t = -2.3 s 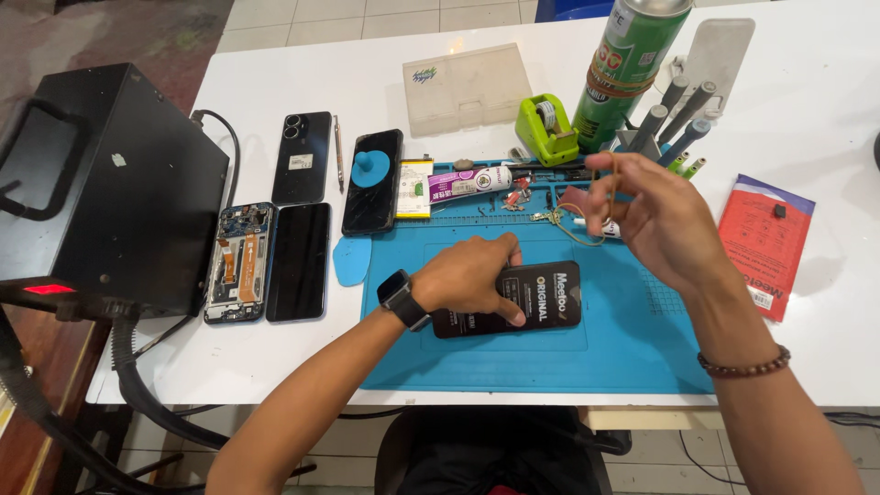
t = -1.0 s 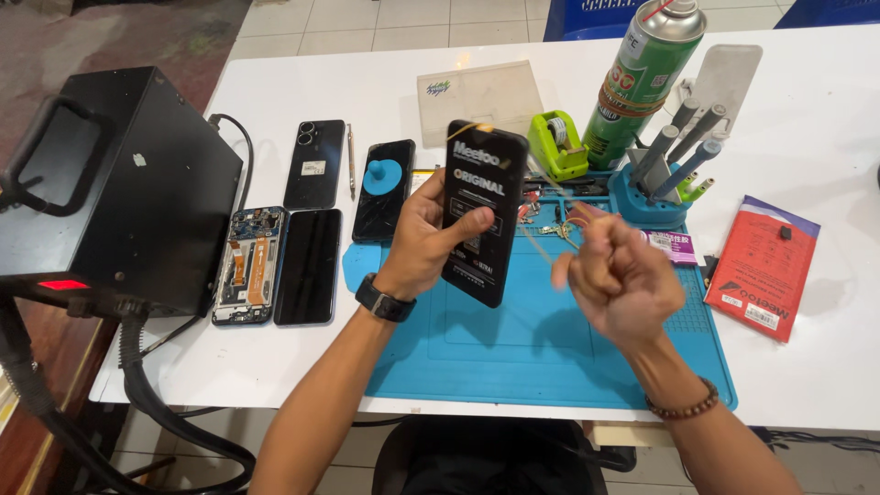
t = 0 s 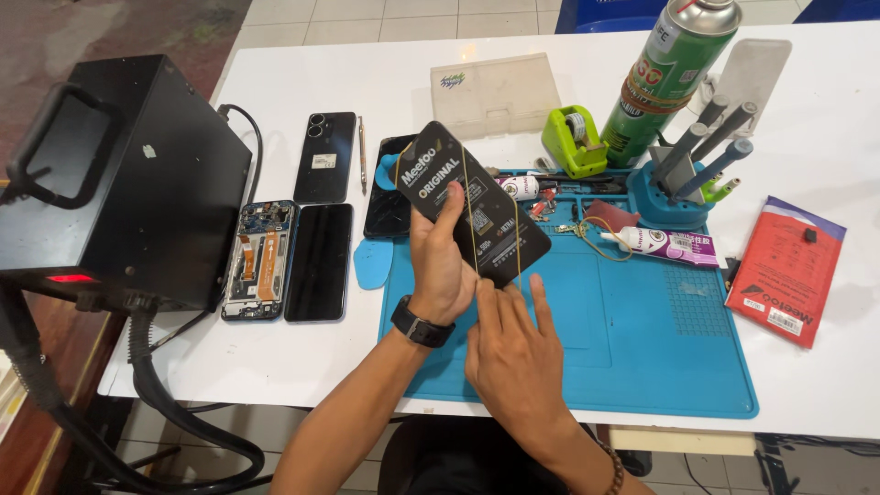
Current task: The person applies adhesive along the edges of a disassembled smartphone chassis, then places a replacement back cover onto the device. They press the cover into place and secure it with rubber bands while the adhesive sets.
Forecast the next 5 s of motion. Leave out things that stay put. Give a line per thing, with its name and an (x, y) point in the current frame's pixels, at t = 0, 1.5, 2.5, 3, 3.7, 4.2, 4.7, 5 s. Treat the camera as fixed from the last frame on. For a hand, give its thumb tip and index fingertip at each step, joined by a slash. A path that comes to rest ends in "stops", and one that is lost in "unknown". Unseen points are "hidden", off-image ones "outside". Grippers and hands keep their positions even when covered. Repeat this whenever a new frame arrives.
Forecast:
black smartphone with Meetoo screen film: (472, 206) (514, 241) (517, 239) (483, 222) (467, 228) (436, 230) (454, 235) (478, 239)
yellow rubber band: (470, 220) (518, 237) (527, 225) (483, 211) (475, 261) (435, 230) (456, 227) (478, 263)
yellow rubber band: (602, 239) (602, 239) (602, 239) (602, 239) hidden hidden (552, 209) (522, 248)
left hand: (453, 188)/(458, 168) (502, 222)/(499, 185) (528, 244)/(499, 186) (484, 210)/(474, 182) (483, 219)/(482, 190) (419, 219)/(478, 188) (438, 218)/(491, 199) (488, 226)/(489, 201)
right hand: (481, 325)/(485, 282) (536, 264)/(554, 219) (590, 256)/(594, 231) (627, 264)/(625, 259) (611, 217)/(594, 221) (563, 242)/(569, 236) (552, 195)/(547, 193) (522, 258)/(521, 247)

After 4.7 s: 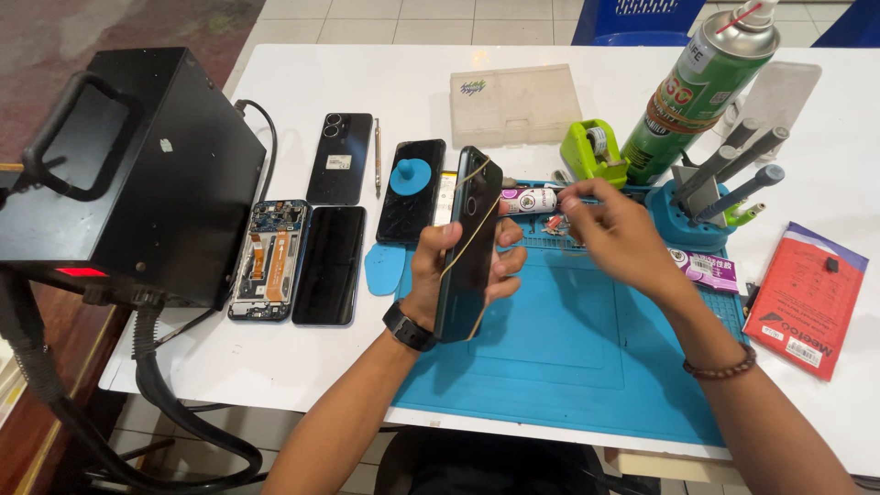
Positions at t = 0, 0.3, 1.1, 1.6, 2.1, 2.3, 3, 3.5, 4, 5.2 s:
black smartphone with Meetoo screen film: (469, 245) (491, 249) (503, 236) (535, 241) (525, 259) (530, 263) (494, 271) (503, 270) (501, 260) (467, 269)
yellow rubber band: (472, 237) (491, 274) (513, 214) (549, 234) (535, 251) (532, 271) (493, 277) (507, 248) (492, 237) (469, 280)
yellow rubber band: (567, 220) (536, 260) hidden hidden (629, 214) (612, 234) (508, 252) (500, 272) (515, 260) (501, 288)
left hand: (454, 227)/(508, 209) (503, 237)/(503, 211) (505, 230)/(486, 192) (540, 251)/(513, 177) (556, 279)/(529, 197) (560, 297)/(524, 210) (486, 272)/(537, 235) (493, 222)/(536, 234) (486, 202)/(533, 218) (452, 197)/(473, 209)
right hand: (568, 207)/(562, 204) (537, 271)/(536, 259) (536, 283)/(552, 296) (566, 244)/(554, 241) (628, 226)/(634, 163) (596, 281)/(634, 163) (522, 367)/(538, 288) (517, 350)/(523, 282) (529, 360)/(550, 285) (522, 375)/(548, 363)

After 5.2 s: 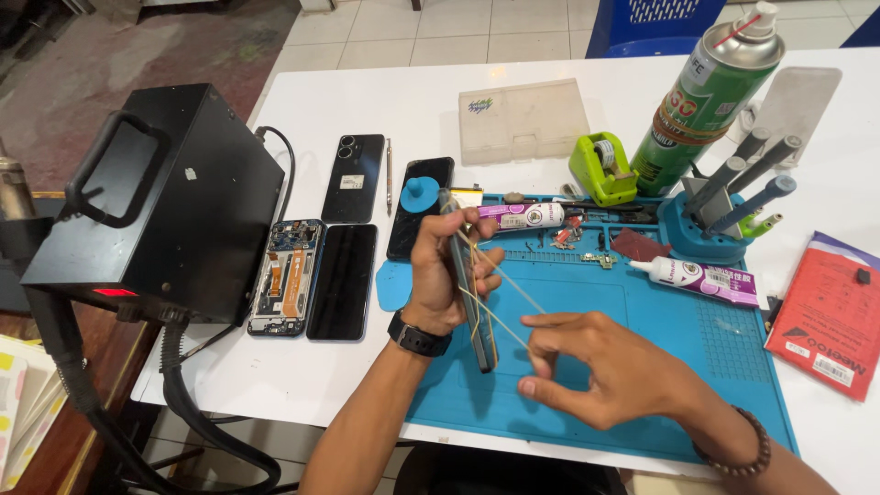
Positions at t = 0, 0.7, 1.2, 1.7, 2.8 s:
black smartphone with Meetoo screen film: (469, 285) (431, 287) (449, 274) (481, 243) (499, 260)
yellow rubber band: (472, 296) (427, 284) (442, 271) (467, 243) (496, 258)
yellow rubber band: (503, 302) (456, 289) (466, 268) (484, 235) (513, 270)
left hand: (452, 215)/(474, 225) (366, 238)/(422, 212) (374, 225)/(433, 201) (401, 196)/(467, 173) (445, 209)/(529, 160)
right hand: (525, 390)/(551, 378) (557, 394)/(495, 351) (557, 334)/(539, 351) (609, 315)/(594, 339) (514, 345)/(529, 258)

